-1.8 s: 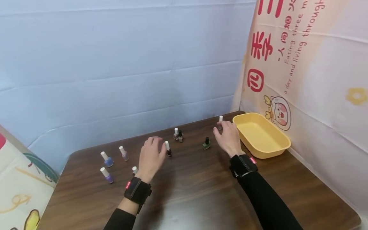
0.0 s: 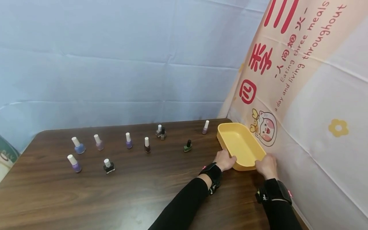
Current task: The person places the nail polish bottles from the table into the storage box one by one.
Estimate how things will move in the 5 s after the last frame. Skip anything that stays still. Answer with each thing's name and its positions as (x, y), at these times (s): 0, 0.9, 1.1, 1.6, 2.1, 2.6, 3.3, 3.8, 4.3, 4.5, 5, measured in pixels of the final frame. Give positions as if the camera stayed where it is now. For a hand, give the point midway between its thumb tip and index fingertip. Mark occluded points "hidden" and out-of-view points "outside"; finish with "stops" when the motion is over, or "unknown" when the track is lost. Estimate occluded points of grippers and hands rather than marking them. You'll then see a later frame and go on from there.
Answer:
yellow plastic storage box: (241, 146) (236, 160) (232, 165) (218, 173) (186, 174) (151, 173) (143, 172) stops
left hand: (236, 156) (218, 143) (214, 146) (197, 160) (165, 167) (128, 175) (122, 170) stops
right hand: (266, 161) (264, 172) (261, 174) (251, 171) (218, 166) (185, 158) (175, 157) (175, 157) (172, 155) (183, 146) (212, 129)

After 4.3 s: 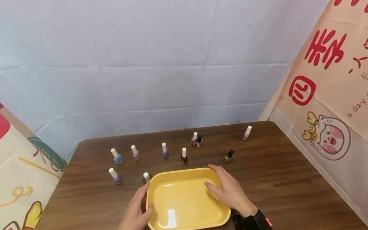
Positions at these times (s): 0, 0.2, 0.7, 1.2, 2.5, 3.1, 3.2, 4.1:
right hand: (212, 173) (225, 163) (255, 139) (253, 134) (251, 132) (252, 133) (252, 133) (250, 127)

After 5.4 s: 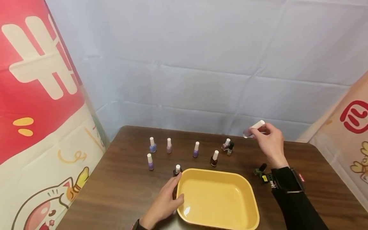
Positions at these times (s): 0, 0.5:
pale lilac nail polish bottle with white cap: (254, 129) (237, 134)
right hand: (256, 131) (239, 136)

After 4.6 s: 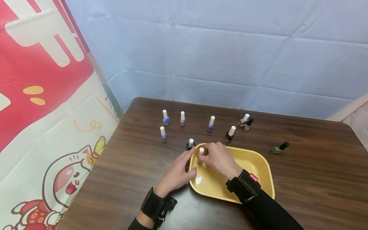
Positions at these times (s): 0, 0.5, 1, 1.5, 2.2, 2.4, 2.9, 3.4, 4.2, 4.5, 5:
right hand: (205, 157) (205, 157) (206, 157) (217, 152) (272, 133) (284, 132) (296, 134) (296, 140) (289, 146) stops

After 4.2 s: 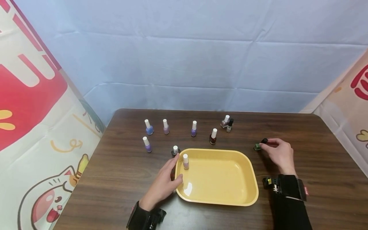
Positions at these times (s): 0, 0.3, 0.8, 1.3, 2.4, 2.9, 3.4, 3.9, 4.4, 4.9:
green nail polish bottle with black cap: (260, 144) (261, 145) (261, 144) (260, 144) (261, 144) (262, 142) (263, 140) (262, 138) (261, 137) (257, 137)
right hand: (268, 142) (267, 143) (267, 144) (267, 144) (267, 144) (268, 141) (269, 140) (268, 139) (266, 137) (261, 137)

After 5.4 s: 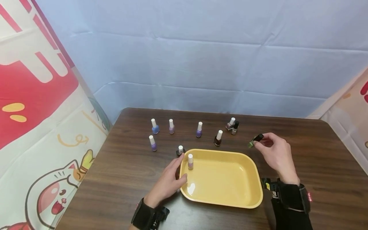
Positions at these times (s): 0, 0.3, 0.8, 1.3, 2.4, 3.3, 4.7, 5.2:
green nail polish bottle with black cap: (256, 141) (254, 141) (249, 140) (237, 143) (212, 153) (208, 160) (205, 164) (206, 164)
right hand: (261, 141) (260, 141) (255, 139) (243, 141) (218, 152) (212, 158) (210, 162) (210, 163)

